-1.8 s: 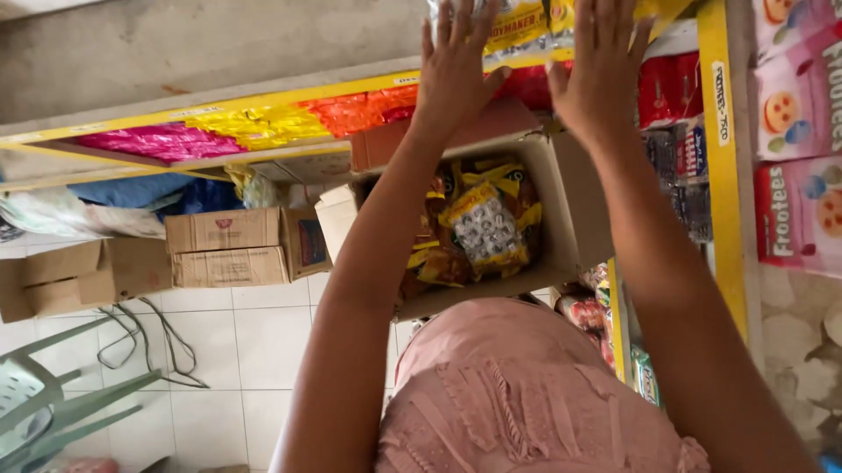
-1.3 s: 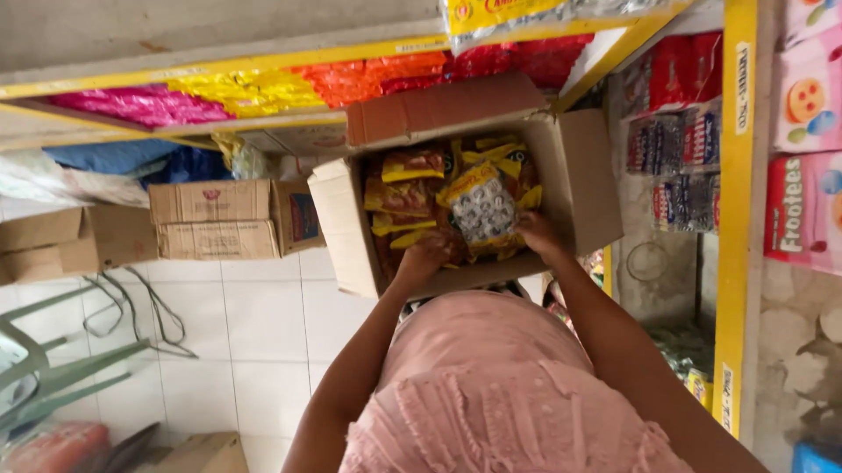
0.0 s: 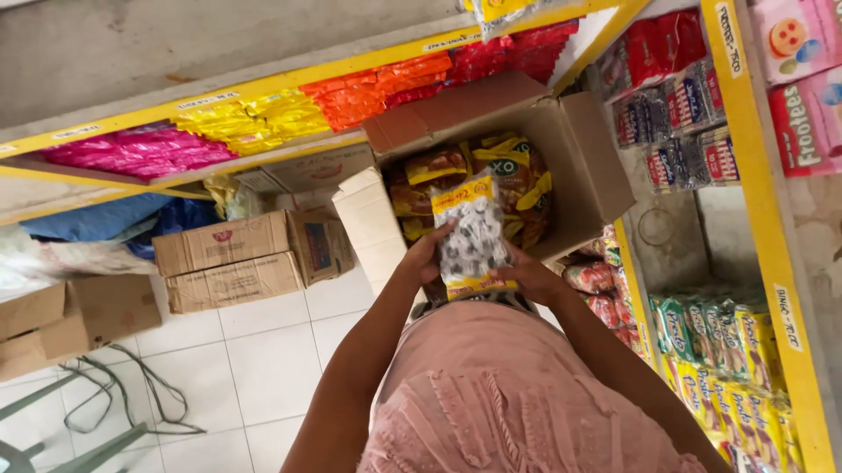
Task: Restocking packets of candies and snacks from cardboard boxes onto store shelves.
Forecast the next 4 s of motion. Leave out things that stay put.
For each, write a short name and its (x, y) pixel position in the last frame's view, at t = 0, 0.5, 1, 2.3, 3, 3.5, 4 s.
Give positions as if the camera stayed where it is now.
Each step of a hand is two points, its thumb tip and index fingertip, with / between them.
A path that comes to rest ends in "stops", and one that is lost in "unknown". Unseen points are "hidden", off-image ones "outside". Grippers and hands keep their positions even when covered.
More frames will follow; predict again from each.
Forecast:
silver and yellow candy packet: (471, 239) (437, 221) (443, 239) outside outside outside outside
left hand: (452, 222)/(468, 224) (439, 239)/(434, 212) (431, 253)/(419, 220) outside outside outside outside
right hand: (491, 273)/(482, 238) (461, 246)/(465, 205) (464, 257)/(467, 210) (634, 73)/(656, 28) outside outside (534, 43)/outside

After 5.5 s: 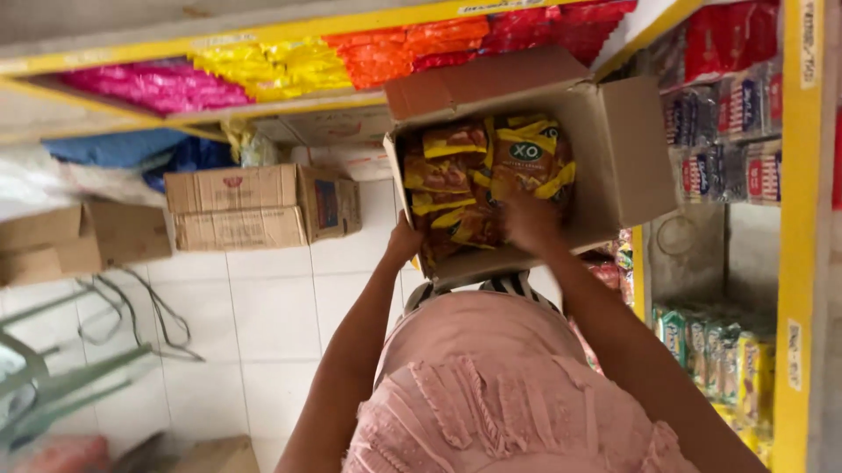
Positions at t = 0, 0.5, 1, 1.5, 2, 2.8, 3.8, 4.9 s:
cardboard box of XO candy packets: (507, 177) (495, 179) (485, 179) (484, 178) (486, 180) (476, 233) (462, 283) (413, 297)
left hand: (424, 220)/(410, 213) (409, 230)/(388, 212) (402, 220)/(382, 211) (399, 233)/(379, 216) (398, 230)/(380, 214) (391, 299)/(385, 298) (362, 343)/(358, 335) (332, 363)/(331, 353)
right hand: (515, 222)/(499, 201) (481, 257)/(471, 251) (527, 230)/(523, 226) (419, 206)/(410, 195) (527, 221)/(519, 217) (553, 229)/(565, 222) (550, 289)/(557, 283) (523, 298)/(537, 293)

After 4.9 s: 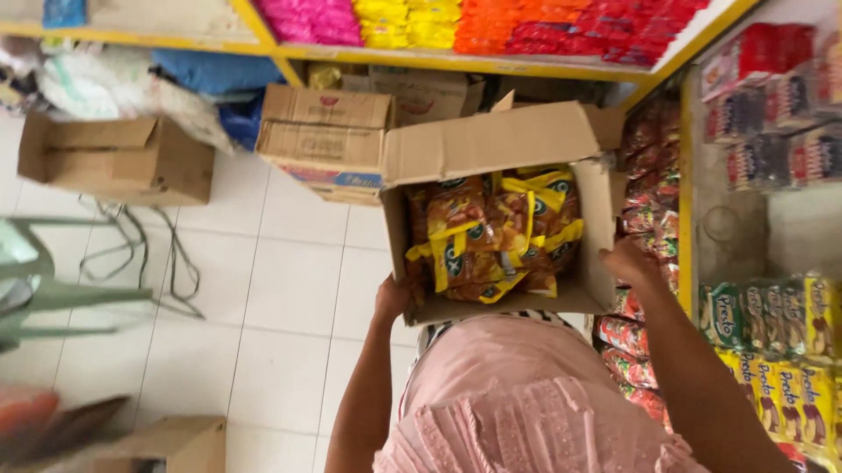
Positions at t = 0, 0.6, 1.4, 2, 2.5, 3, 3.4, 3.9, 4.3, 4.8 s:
cardboard box of XO candy packets: (497, 230) (462, 253) (397, 241) (339, 129) (322, 99) (305, 104) stops
left hand: (409, 277)/(405, 273) (397, 299)/(396, 302) (333, 326)/(335, 326) (245, 199)/(247, 198) (217, 116)/(218, 113) (209, 79)/(193, 70) (385, 127)/(380, 106) (479, 124)/(475, 111) (540, 159)/(541, 156) (571, 143)/(558, 138)
right hand: (598, 254)/(609, 255) (580, 268)/(585, 250) (499, 213)/(517, 212) (443, 125)/(461, 136) (413, 96)/(428, 106) (400, 96)/(412, 101) (470, 183)/(468, 191) (561, 209)/(563, 213) (579, 189)/(582, 190) (604, 154)/(615, 138)

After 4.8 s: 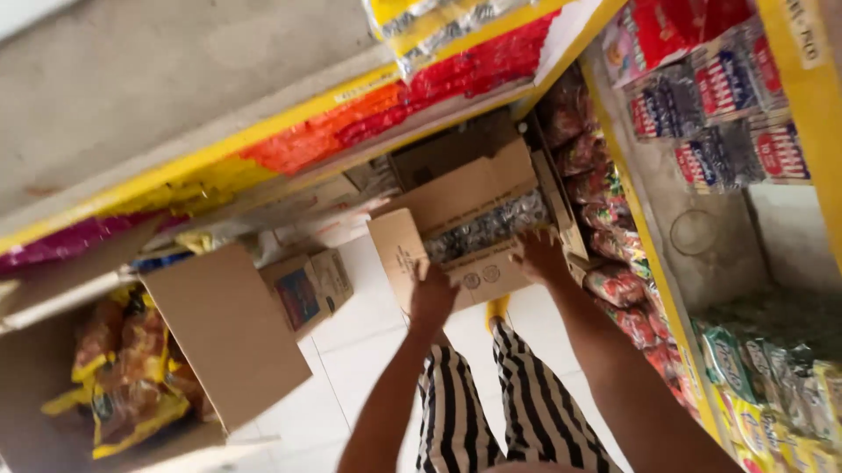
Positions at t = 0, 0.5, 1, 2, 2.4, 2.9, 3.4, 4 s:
cardboard box of silver candy packets: (471, 230) (473, 248) (478, 248) (483, 221) (468, 229) stops
silver and yellow candy packet: (526, 212) (526, 212) (526, 212) (526, 212) (539, 190) (529, 185) (502, 224) (476, 251)
silver and yellow candy packet: hidden (510, 218) (510, 218) (510, 218) (510, 218) (505, 217) (449, 270) (430, 280)
left hand: (461, 286)/(446, 279) (402, 288)/(384, 281) (392, 254)/(367, 230) (405, 223)/(376, 217) (490, 279)/(485, 277) (506, 252)/(499, 257) (433, 288)/(437, 287) (438, 242)/(430, 230)
right hand: (512, 258)/(519, 231) (526, 323)/(528, 299) (525, 299)/(528, 299) (551, 225)/(546, 233) (551, 230)/(544, 235) (549, 226)/(550, 222) (534, 248)/(532, 235) (491, 226)/(496, 213)

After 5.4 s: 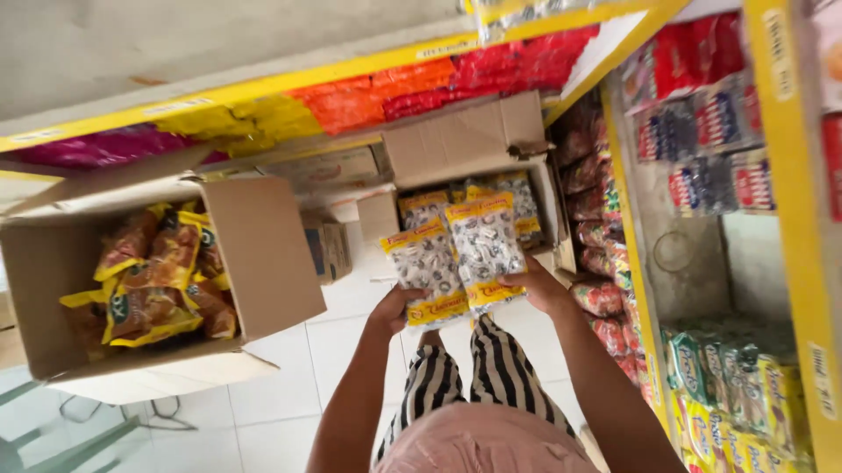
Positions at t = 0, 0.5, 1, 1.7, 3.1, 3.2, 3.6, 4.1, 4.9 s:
silver and yellow candy packet: (485, 250) (460, 256) (493, 178) outside outside outside outside stops
silver and yellow candy packet: (425, 273) (363, 263) (367, 179) outside outside outside outside stops
left hand: (426, 292)/(428, 274) (364, 311)/(380, 269) (361, 225)/(384, 178) outside outside outside outside (431, 192)/(428, 192) (424, 272)/(428, 270)
right hand: (502, 278)/(505, 251) (482, 287)/(476, 252) (514, 220)/(522, 147) outside outside outside outside (531, 196)/(532, 202) (510, 284)/(509, 284)

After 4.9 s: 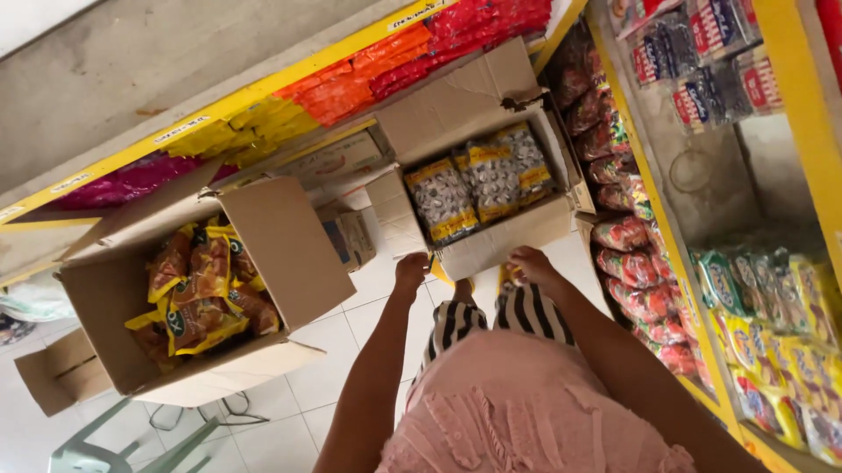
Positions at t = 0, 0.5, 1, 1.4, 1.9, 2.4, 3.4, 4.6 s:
silver and yellow candy packet: (442, 201) (442, 201) (438, 199) (436, 195) (446, 209) (455, 234) (426, 257) outside
silver and yellow candy packet: (492, 180) (492, 180) (474, 151) (476, 159) (509, 184) (518, 246) (473, 285) outside
left hand: (425, 257)/(428, 254) (438, 234)/(434, 234) (440, 220)/(418, 224) (445, 212)/(433, 219) (445, 222)/(448, 219) (446, 266)/(443, 232) (404, 250)/(380, 198) outside
right hand: (509, 255)/(508, 255) (514, 212)/(517, 213) (482, 195)/(471, 187) (496, 200)/(493, 197) (528, 214)/(533, 204) (517, 212)/(507, 204) (479, 219)/(470, 161) outside

